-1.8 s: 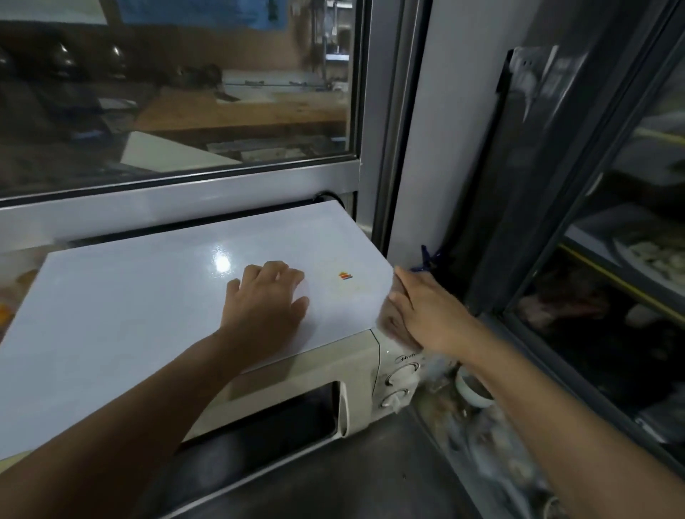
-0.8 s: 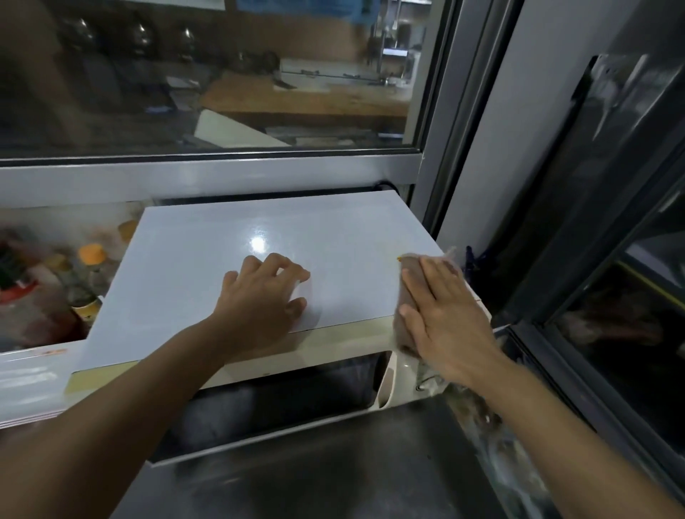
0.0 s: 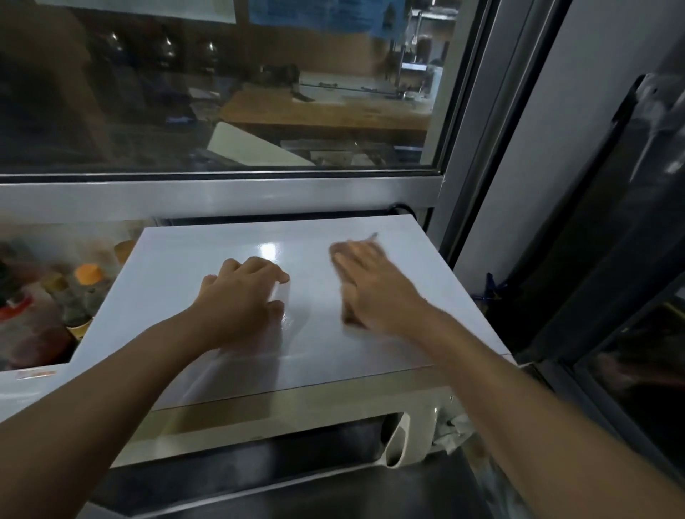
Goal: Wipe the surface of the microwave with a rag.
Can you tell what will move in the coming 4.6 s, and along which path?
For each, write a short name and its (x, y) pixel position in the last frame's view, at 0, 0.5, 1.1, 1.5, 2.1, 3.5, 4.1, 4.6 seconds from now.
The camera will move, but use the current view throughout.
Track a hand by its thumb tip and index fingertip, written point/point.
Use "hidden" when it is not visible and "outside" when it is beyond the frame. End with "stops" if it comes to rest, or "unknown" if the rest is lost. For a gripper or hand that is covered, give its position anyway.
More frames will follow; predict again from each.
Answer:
gray-brown rag: (351, 280) (357, 239) (348, 231) (355, 232) (201, 244) (131, 324) (141, 336) (212, 300)
left hand: (283, 299)/(287, 274) (258, 264)/(258, 243) (264, 262)/(262, 241) (219, 252)/(224, 238) (170, 277)/(180, 250) (94, 344)/(53, 324) (102, 337)/(104, 314) (143, 328)/(157, 307)
right hand: (345, 275)/(336, 256) (354, 244)/(354, 209) (349, 230)/(341, 223) (350, 226)/(346, 206) (194, 240)/(188, 215) (104, 306)/(84, 316) (157, 338)/(123, 324) (228, 304)/(195, 284)

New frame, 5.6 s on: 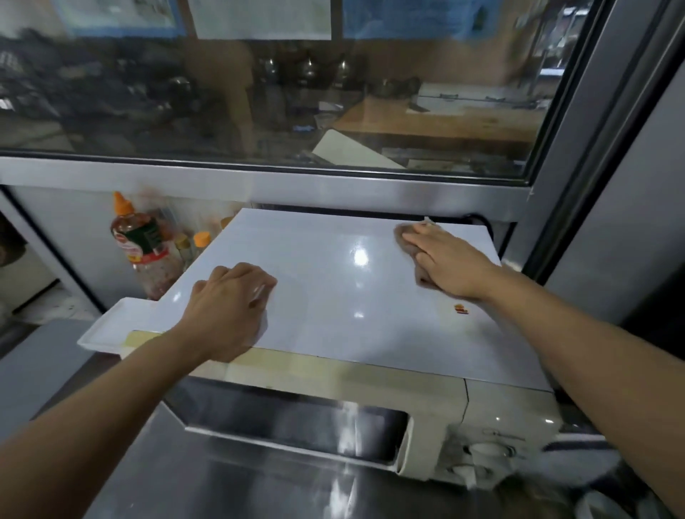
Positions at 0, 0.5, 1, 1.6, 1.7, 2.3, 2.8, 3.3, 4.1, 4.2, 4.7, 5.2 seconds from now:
gray-brown rag: (417, 251) (380, 305) (365, 320) (319, 308) (303, 302) (131, 340) (212, 337) (248, 346) (438, 374) (478, 381) (419, 371) (527, 408)
left hand: (263, 289)/(275, 279) (236, 314)/(254, 297) (175, 318)/(200, 302) (156, 323)/(174, 299) (153, 328)/(171, 300) (86, 327)/(107, 293) (113, 339)/(140, 308) (144, 346)/(164, 324) (291, 365)/(324, 347) (322, 364)/(355, 349) (333, 372)/(357, 353) (384, 379)/(388, 351)
right hand: (418, 248)/(403, 227) (376, 305)/(372, 272) (359, 316)/(357, 286) (313, 303)/(317, 277) (292, 297)/(301, 272) (118, 337)/(131, 326) (196, 354)/(221, 306) (246, 372)/(251, 320) (434, 400)/(444, 353) (473, 404)/(486, 359) (392, 408)/(409, 354) (543, 407)/(565, 371)

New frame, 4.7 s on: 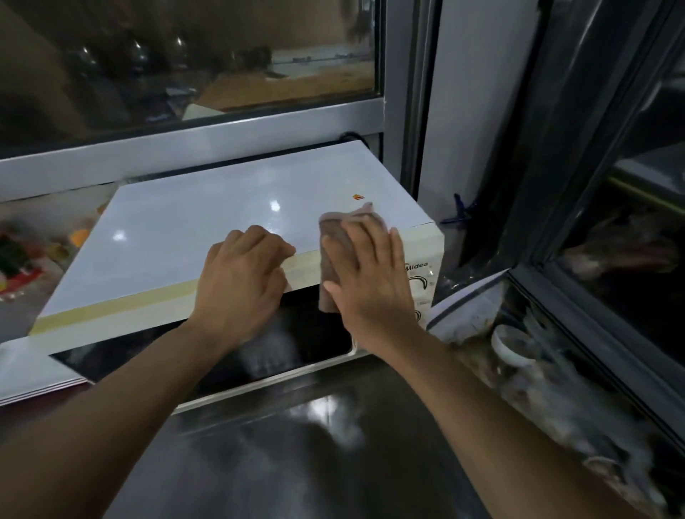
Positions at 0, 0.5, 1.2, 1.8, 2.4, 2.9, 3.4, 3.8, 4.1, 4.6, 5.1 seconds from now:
gray-brown rag: (340, 246) (422, 242) (386, 267) (357, 265) (361, 284) (360, 342) (362, 282) (359, 347) (361, 280) (430, 271) (432, 272)
left hand: (270, 268)/(286, 253) (313, 253)/(311, 241) (308, 255)/(310, 243) (308, 255)/(313, 239) stops
right hand: (330, 282)/(329, 238) (430, 234)/(437, 205) (358, 293)/(396, 253) (347, 272)/(369, 249) (356, 297)/(372, 280) (355, 342)/(382, 337) (347, 293)/(363, 276) (357, 351)/(379, 337) (347, 291)/(371, 270) (442, 262)/(456, 239) (437, 266)/(448, 243)

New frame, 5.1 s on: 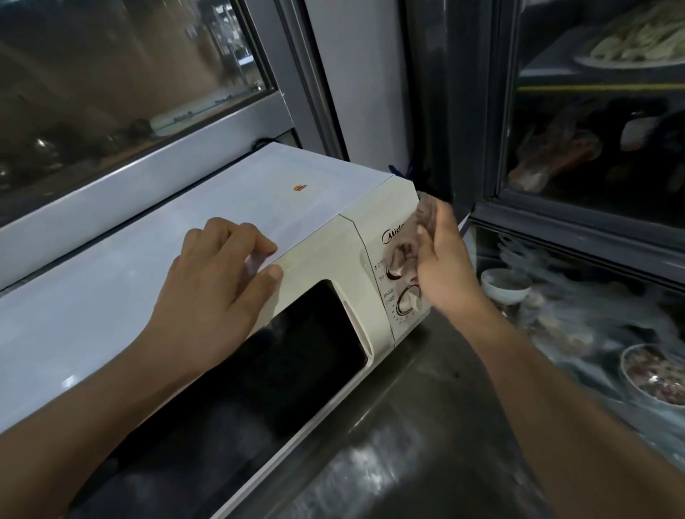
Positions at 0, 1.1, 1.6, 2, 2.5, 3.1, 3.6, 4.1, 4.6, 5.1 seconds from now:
gray-brown rag: (415, 233) (413, 286) (435, 280) (412, 296) (437, 320) (420, 331) (424, 319) (398, 310) (401, 330) (430, 304)
right hand: (418, 223)/(417, 195) (411, 292)/(412, 279) (431, 269)/(434, 261) (413, 290)/(410, 278) (433, 306)/(443, 303) (420, 321)/(427, 320) (427, 318)/(429, 303) (401, 304)/(403, 281) (401, 327)/(398, 299) (430, 302)/(432, 284)

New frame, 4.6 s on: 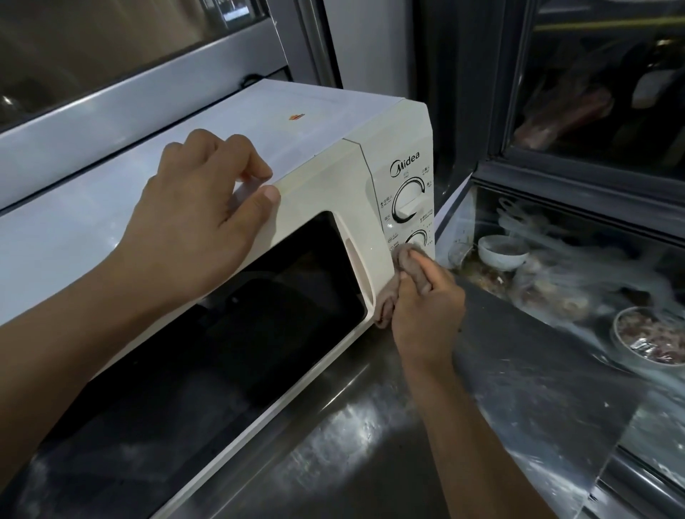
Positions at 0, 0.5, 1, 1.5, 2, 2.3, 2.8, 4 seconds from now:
gray-brown rag: (405, 278) (433, 258) (441, 207) (429, 143) (440, 243) (430, 274) (368, 333) (372, 247)
right hand: (405, 276)/(402, 246) (433, 256)/(436, 237) (435, 198)/(430, 180) (431, 135)/(420, 99) (431, 233)/(426, 214) (436, 262)/(426, 247) (377, 327)/(378, 313) (358, 247)/(396, 198)

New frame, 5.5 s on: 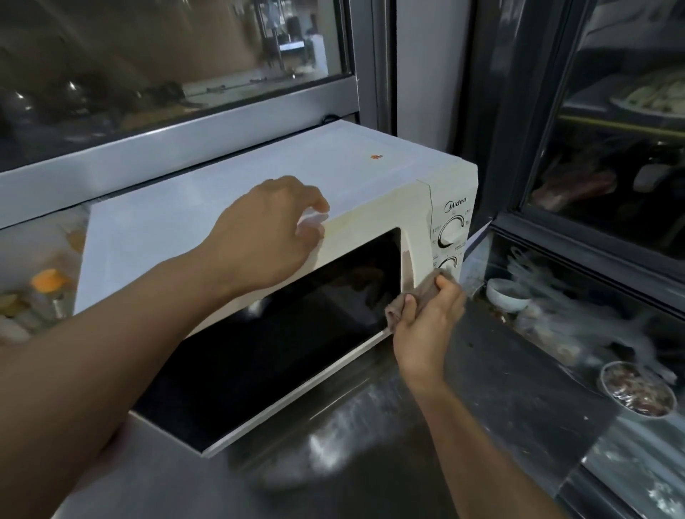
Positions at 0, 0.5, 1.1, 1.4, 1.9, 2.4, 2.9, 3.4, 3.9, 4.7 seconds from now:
gray-brown rag: (415, 300) (406, 203) (301, 226) (346, 215) (186, 280) (94, 329) (128, 392) (293, 312) (238, 344) (369, 328)
left hand: (318, 217)/(327, 203) (207, 307)/(214, 263) (192, 324)/(192, 270) (98, 365)/(119, 321) (31, 390)/(40, 311) (1, 411)/(9, 329) (37, 407)/(93, 323) (91, 365)/(111, 332) stops
right hand: (414, 294)/(434, 275) (398, 231)/(388, 189) (316, 279)/(280, 251) (356, 248)/(339, 212) (201, 335)/(165, 302) (87, 381)/(67, 366) (103, 408)/(125, 381) (287, 312)/(302, 292) (223, 356)/(230, 322) (368, 339)/(381, 310)

